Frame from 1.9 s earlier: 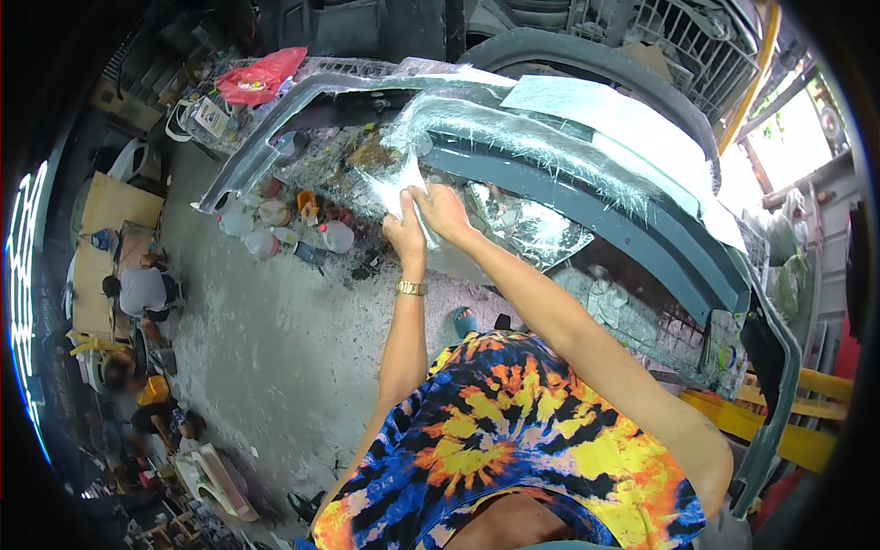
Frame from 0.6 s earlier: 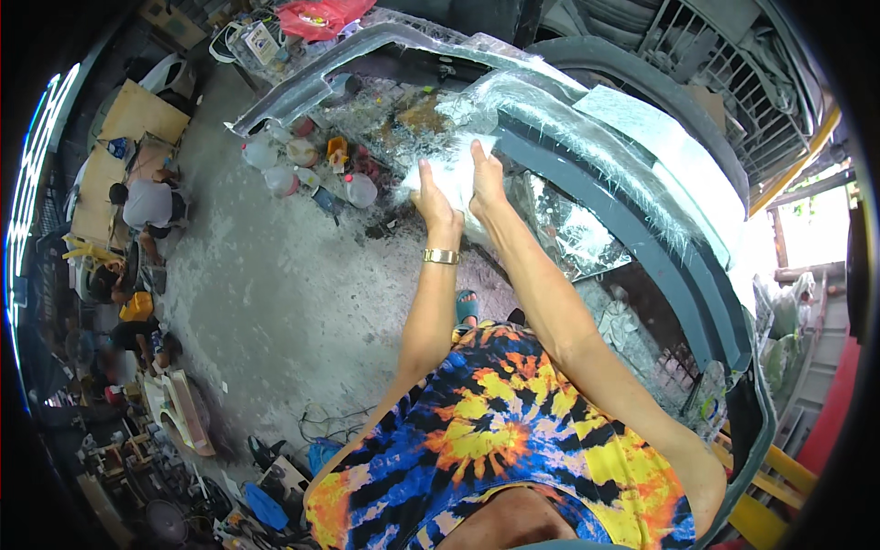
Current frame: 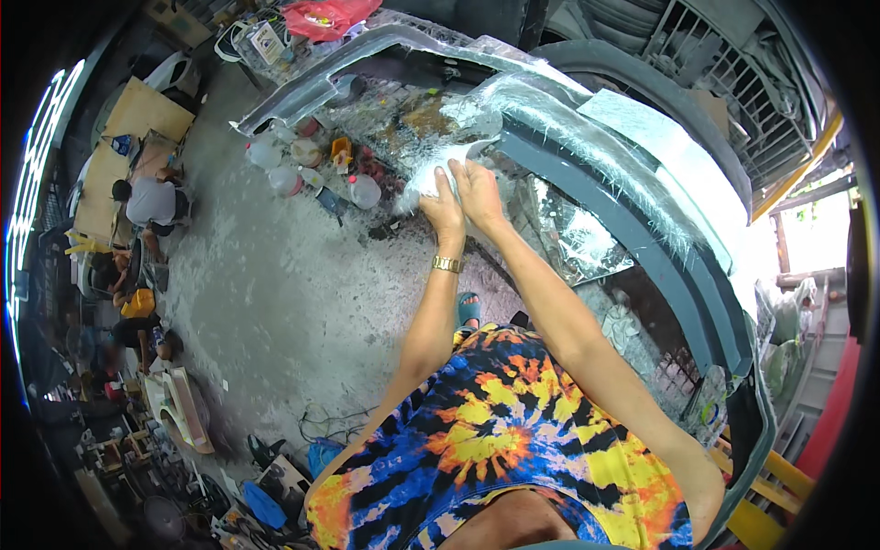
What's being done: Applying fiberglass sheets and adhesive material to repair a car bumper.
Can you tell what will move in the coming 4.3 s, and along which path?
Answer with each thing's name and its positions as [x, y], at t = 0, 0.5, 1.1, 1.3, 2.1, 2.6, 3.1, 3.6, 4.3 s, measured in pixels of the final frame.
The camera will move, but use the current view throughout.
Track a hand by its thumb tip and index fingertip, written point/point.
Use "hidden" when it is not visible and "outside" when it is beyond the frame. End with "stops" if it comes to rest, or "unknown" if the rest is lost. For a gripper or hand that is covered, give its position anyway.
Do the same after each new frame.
white fiberglass mat piece: [437, 168] [435, 182] [411, 187] [412, 201] [414, 202] [410, 199] [387, 189] [387, 185] [323, 236]
left hand: [446, 167]/[451, 175] [421, 170]/[428, 173] [366, 167]/[391, 162] [387, 170]/[397, 179] [408, 189]/[409, 189] [375, 189]/[393, 184] [387, 184]/[397, 196] [331, 194]/[350, 179] [316, 230]/[317, 233]
right hand: [458, 160]/[462, 175] [447, 169]/[445, 178] [429, 149]/[416, 164] [409, 172]/[415, 184] [414, 181]/[420, 195] [430, 153]/[416, 173] [395, 184]/[409, 192] [429, 142]/[416, 151] [566, 325]/[571, 334]

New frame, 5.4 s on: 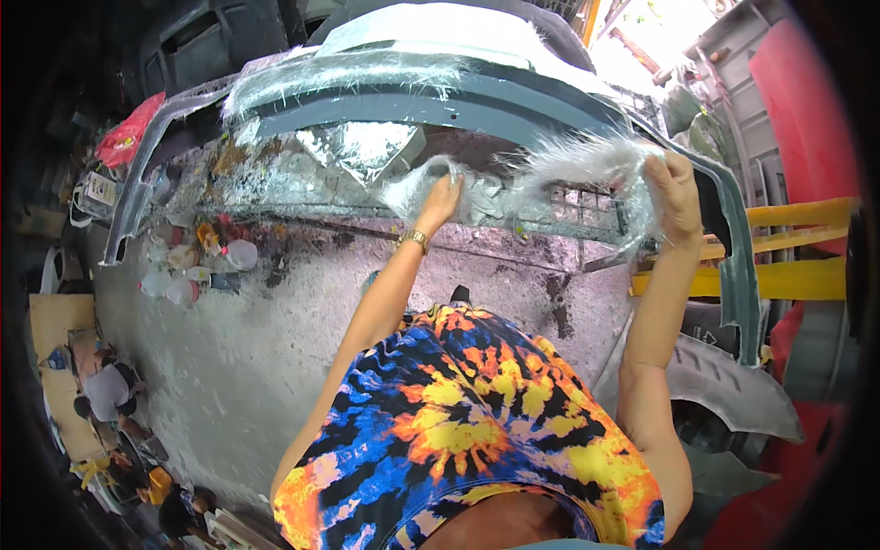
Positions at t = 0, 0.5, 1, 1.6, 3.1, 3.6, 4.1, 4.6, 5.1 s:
long frayed fiberglass strip: [598, 168] [588, 228] [541, 212] [445, 193] [449, 167] [433, 166] [473, 176] [497, 148] [490, 117]
left hand: [462, 174]/[457, 182] [538, 189]/[540, 173] [495, 206]/[475, 211] [461, 165]/[470, 148] [469, 107]/[450, 84] [447, 111]/[452, 106] [454, 170]/[442, 175] [472, 132]/[462, 142] [475, 97]/[480, 90]
right hand: [637, 159]/[619, 161] [597, 208]/[585, 204] [586, 204]/[588, 209] [516, 97]/[510, 88] [476, 86]/[473, 49] [459, 91]/[456, 69] [494, 167]/[498, 173] [528, 128]/[536, 138] [524, 96]/[530, 97]

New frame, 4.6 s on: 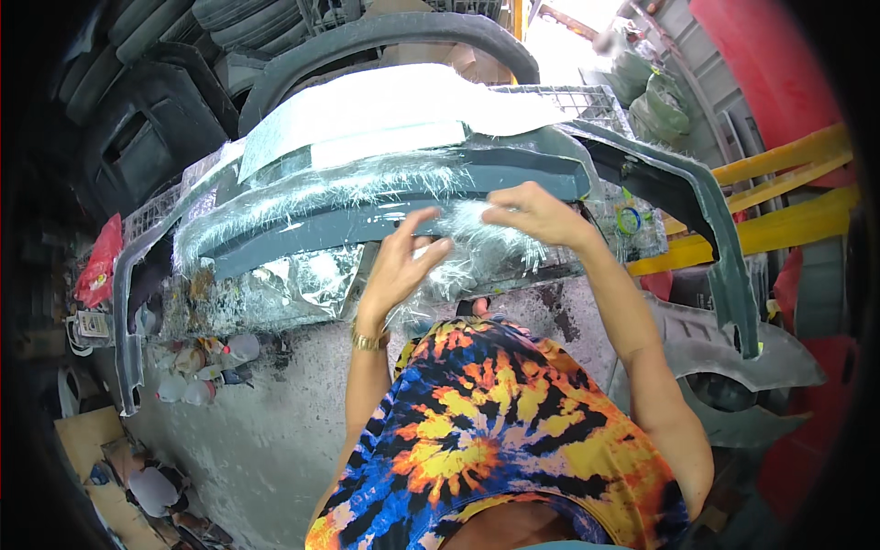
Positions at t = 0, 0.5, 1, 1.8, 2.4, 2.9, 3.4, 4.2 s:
long frayed fiberglass strip: [465, 245] [448, 203] [454, 204] [441, 226] [428, 257] [466, 263] [492, 261] [505, 194]
left hand: [433, 235]/[426, 246] [426, 192]/[429, 180] [437, 184]/[441, 163] [435, 185]/[439, 162] [412, 223]/[413, 201] [447, 256]/[445, 261] [465, 233]/[453, 246] [501, 168]/[486, 172]
right hand: [492, 213]/[502, 216] [477, 163]/[484, 159] [494, 162]/[502, 151] [462, 169]/[470, 111] [444, 172]/[446, 115] [504, 243]/[507, 232] [526, 241]/[528, 244] [544, 166]/[550, 155]

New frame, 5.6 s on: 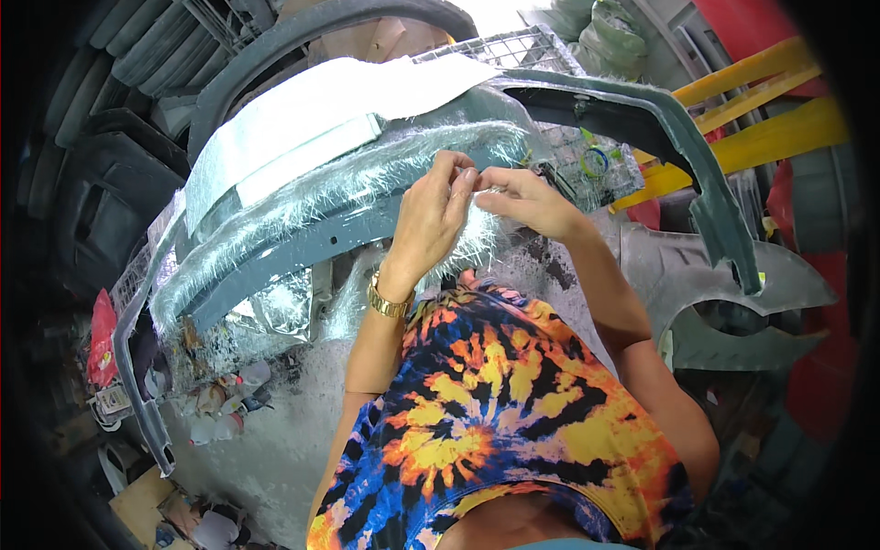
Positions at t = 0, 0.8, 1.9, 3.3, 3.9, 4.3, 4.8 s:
long frayed fiberglass strip: [470, 234] [491, 238] [451, 272] [431, 271] [449, 278] [394, 290] hidden
left hand: [465, 174]/[462, 172] [455, 253]/[445, 257] [442, 276]/[432, 277] [346, 185]/[320, 132] [280, 212]/[243, 177] [336, 358]/[322, 350] [349, 317]/[337, 288]
right hand: [482, 195]/[473, 188] [539, 192]/[527, 193] [519, 136]/[525, 119] [459, 258]/[461, 252] [468, 263]/[471, 257] [435, 275]/[429, 267] [435, 261]/[437, 239]

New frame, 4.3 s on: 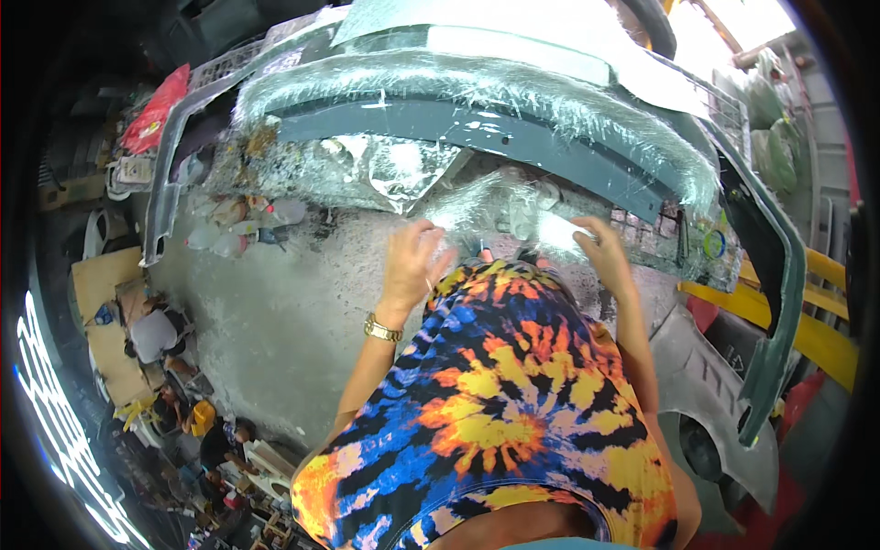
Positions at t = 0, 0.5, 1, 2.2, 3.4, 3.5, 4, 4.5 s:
white fiberglass mat piece: [525, 210] [525, 210] [511, 226] [496, 197] [509, 220] [480, 202] [393, 108] [406, 120]
frayed fiberglass tuft: hidden hidden hidden [379, 294] [383, 243] [387, 246] [363, 209] [364, 177]
left hand: [441, 245]/[436, 229] [463, 213]/[473, 181] [471, 255]/[482, 225] [354, 343]/[347, 338] [363, 261]/[357, 240] [365, 254]/[362, 235] [362, 180]/[358, 170] [385, 158]/[393, 127]
right hand: [576, 235]/[573, 224] [562, 219]/[575, 203] [531, 252]/[549, 190] [480, 225]/[476, 216] [524, 221]/[526, 211] [499, 197]/[501, 194] [420, 122]/[425, 118] [425, 130]/[433, 130]

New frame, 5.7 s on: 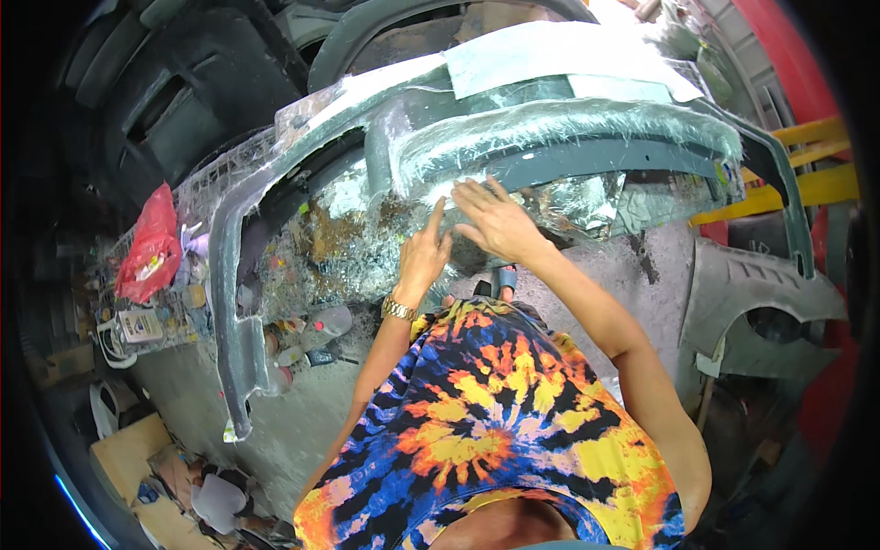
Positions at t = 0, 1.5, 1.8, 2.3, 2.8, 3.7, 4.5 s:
frayed fiberglass tuft: hidden [490, 287] [496, 291] [419, 297] [464, 268] [462, 260] [492, 261]
small fiberglass tuft: hidden hidden hidden [475, 160] [408, 161] [425, 160] [425, 160]
left hand: [448, 234]/[441, 200] [465, 296]/[452, 299] [485, 282]/[474, 289] [397, 267]/[397, 270] [451, 242]/[446, 230] [441, 224]/[439, 186] [482, 245]/[476, 247]
right hand: [463, 224]/[463, 190] [519, 265]/[509, 254] [507, 272]/[507, 261] [490, 138]/[494, 138] [425, 149]/[416, 144] [472, 228]/[457, 192] [504, 246]/[502, 239]

